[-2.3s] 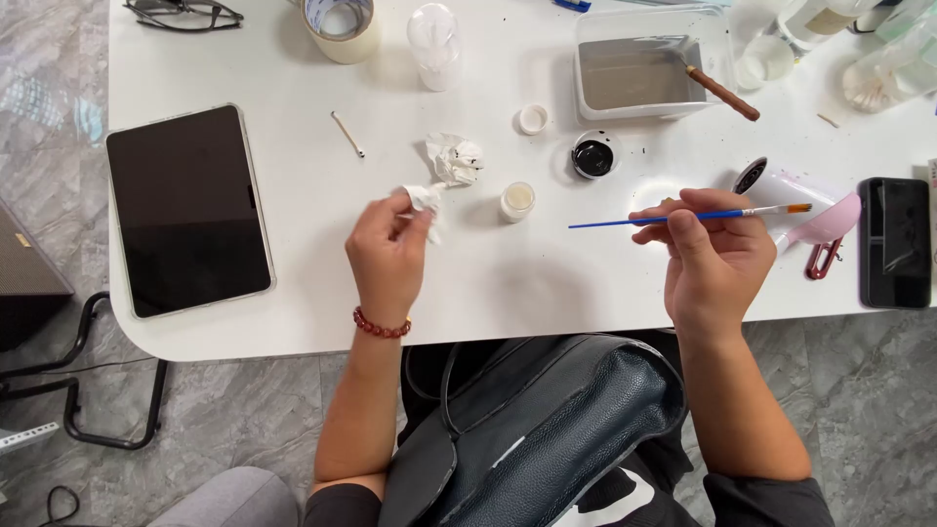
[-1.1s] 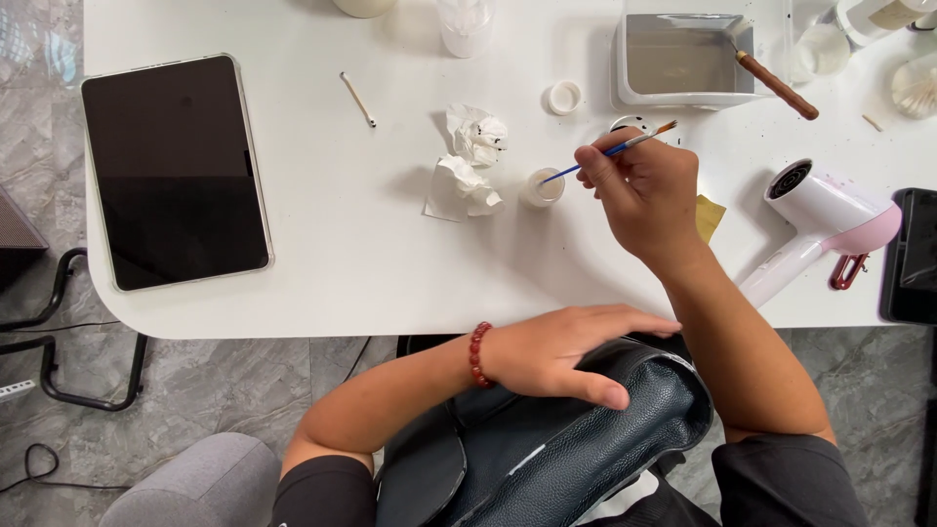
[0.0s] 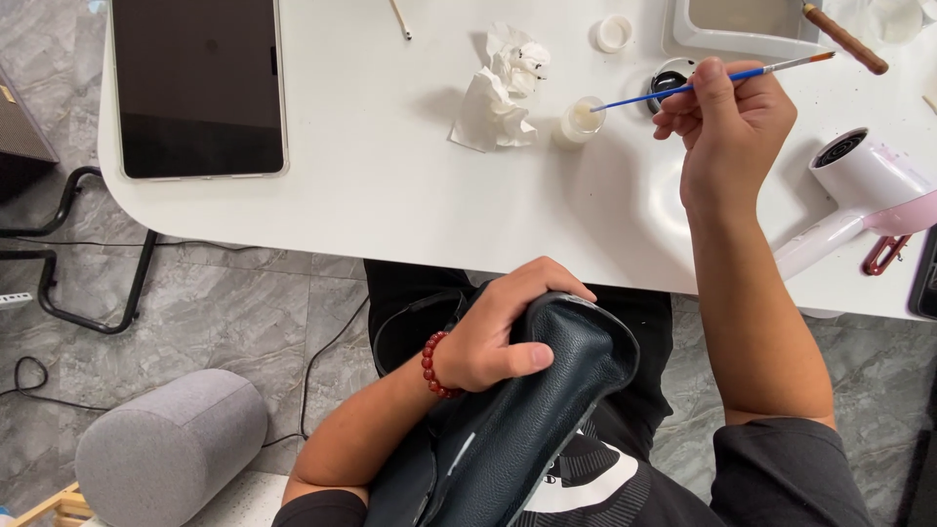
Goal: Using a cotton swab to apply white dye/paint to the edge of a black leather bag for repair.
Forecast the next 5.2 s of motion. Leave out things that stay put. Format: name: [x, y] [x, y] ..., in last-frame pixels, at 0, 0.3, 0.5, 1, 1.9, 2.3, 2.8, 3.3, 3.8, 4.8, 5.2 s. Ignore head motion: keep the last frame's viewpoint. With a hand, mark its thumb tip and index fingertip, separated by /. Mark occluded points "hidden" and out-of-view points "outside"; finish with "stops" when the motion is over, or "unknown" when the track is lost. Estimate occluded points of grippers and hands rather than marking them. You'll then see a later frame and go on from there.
blue-handled paintbrush: [713, 82] [763, 147] [788, 366] [713, 461] [697, 442] [694, 446] [697, 452] [693, 455] [687, 460] [668, 461] [699, 465]
black leather bag: [505, 417] [484, 436] [487, 417] [551, 407] [512, 334] [513, 330] [513, 329] [508, 332] [504, 333] [499, 333] [534, 338]
left hand: [546, 355]/[585, 301] [531, 357]/[572, 306] [530, 346]/[568, 300] [541, 340]/[580, 293] [530, 318]/[571, 273] [530, 319]/[566, 278] [531, 320]/[566, 277] [530, 325]/[565, 278] [527, 325]/[563, 280] [525, 321]/[562, 276] [534, 320]/[570, 280]
right hand: [715, 61]/[699, 81] [788, 137]/[758, 173] [845, 370]/[800, 370] [743, 478]/[719, 445] [730, 472]/[713, 430] [723, 470]/[710, 435] [732, 483]/[713, 440] [727, 485]/[710, 444] [729, 496]/[714, 454] [709, 506]/[708, 461] [737, 506]/[725, 460]

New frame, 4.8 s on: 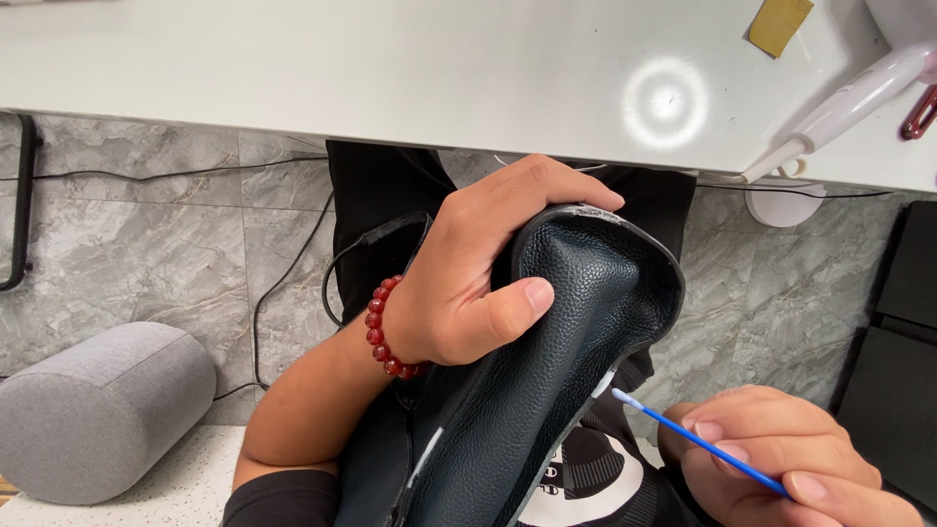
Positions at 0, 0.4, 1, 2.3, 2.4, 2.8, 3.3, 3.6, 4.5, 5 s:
blue-handled paintbrush: [739, 464] [781, 465] [789, 479] [781, 465] stops
black leather bag: [517, 378] [542, 379] [610, 398] [572, 426] [569, 426] [563, 426] [564, 429] [560, 428] [553, 433] [554, 435]
left hand: [542, 293]/[595, 206] [560, 290]/[607, 211] [627, 293]/[651, 205] [584, 321]/[635, 232] [582, 320]/[634, 231] [576, 321]/[634, 231] [574, 328]/[632, 233] [568, 328]/[627, 235] [564, 331]/[625, 243] [565, 336]/[627, 245]
right hand: outside/[804, 466] outside/[820, 457] outside/[835, 470] outside/[832, 466] outside/[826, 467] outside/[821, 464] outside/[812, 467] outside/[816, 467] outside/[831, 477] outside/[827, 481]

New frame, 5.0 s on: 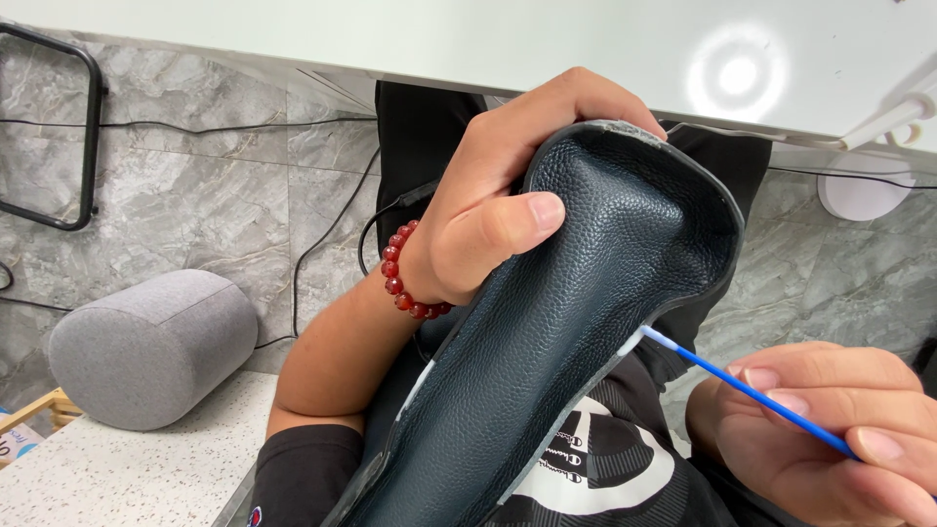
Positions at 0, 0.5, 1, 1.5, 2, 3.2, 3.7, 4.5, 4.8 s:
blue-handled paintbrush: [798, 420] [793, 427] [784, 441] [759, 454] [758, 458] outside hidden hidden outside
black leather bag: [534, 334] [527, 335] [528, 334] [524, 336] [526, 335] [511, 359] [523, 359] [519, 351] [510, 338]
left hand: [542, 212]/[628, 143] [537, 211]/[622, 142] [540, 212]/[620, 146] [533, 213]/[619, 148] [535, 212]/[622, 149] [532, 228]/[612, 165] [545, 237]/[624, 163] [541, 229]/[611, 164] [534, 214]/[605, 147]
right hand: [903, 514]/[859, 437] [897, 523]/[853, 451] outside/[846, 450] outside/[823, 448] [822, 523]/[790, 443] outside unknown

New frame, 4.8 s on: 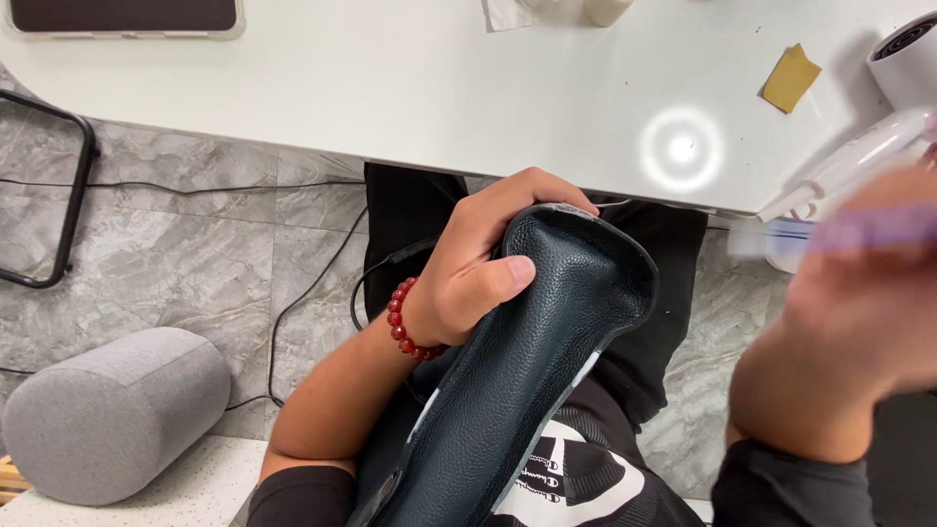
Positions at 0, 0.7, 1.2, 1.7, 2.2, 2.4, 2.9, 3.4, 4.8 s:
blue-handled paintbrush: [864, 231] [773, 459] [756, 468] [753, 466] [712, 479] [723, 469] [700, 484] [714, 473] [743, 466]
left hand: [527, 268]/[578, 217] [554, 296]/[580, 225] [549, 293]/[571, 219] stops
right hand: [936, 241]/[897, 264] [863, 516]/[808, 437] outside/[812, 454] [831, 503]/[799, 454] [740, 495]/[766, 464] [745, 485]/[772, 459] [716, 485]/[763, 470] [749, 497]/[777, 458] [722, 450]/[770, 441]

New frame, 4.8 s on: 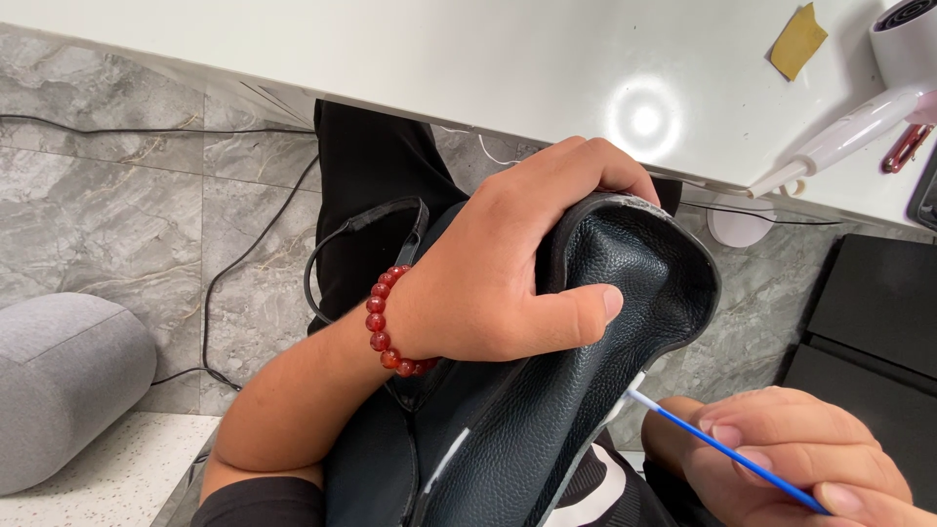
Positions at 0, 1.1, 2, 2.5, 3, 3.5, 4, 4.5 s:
blue-handled paintbrush: [754, 467] [735, 479] [679, 485] [668, 488] [680, 484] [680, 484] [684, 481] [670, 485]
right hand: [735, 451]/[780, 440] [741, 490]/[749, 453] [719, 497]/[734, 488] [713, 489]/[724, 488] [722, 495]/[731, 484] [725, 494]/[732, 488] [711, 492]/[727, 485] [712, 480]/[719, 485]

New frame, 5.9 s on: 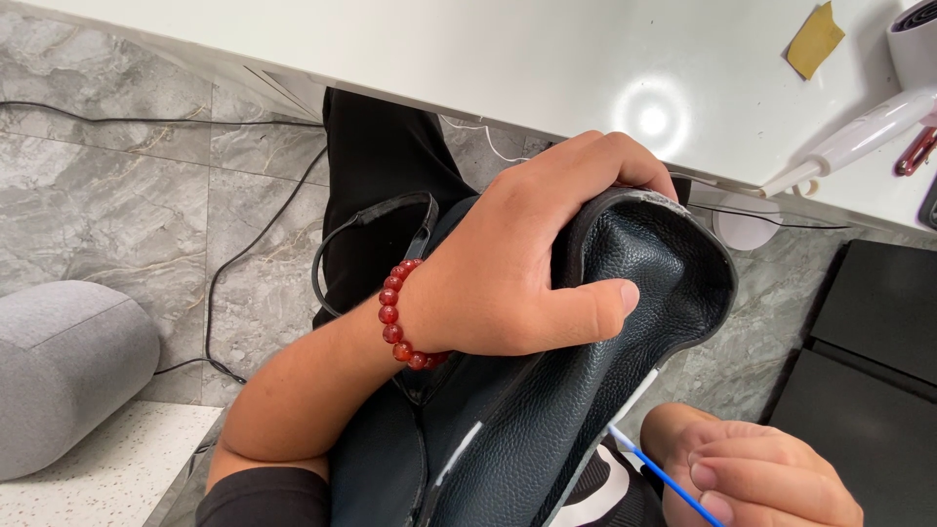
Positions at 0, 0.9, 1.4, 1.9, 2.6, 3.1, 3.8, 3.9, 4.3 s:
blue-handled paintbrush: [674, 485] hidden hidden hidden outside [790, 489] [744, 493] [744, 490] [713, 498]
black leather bag: [542, 391] [556, 418] [570, 421] [579, 411] [567, 404] [555, 396] [547, 398] stops
left hand: [620, 303]/[643, 214] [637, 331]/[665, 233] [641, 332]/[661, 226] [651, 325]/[667, 223] [640, 311]/[655, 214] [624, 307]/[645, 216] [617, 306]/[636, 218] stops
right hand: [729, 467]/[733, 491] outside unknown

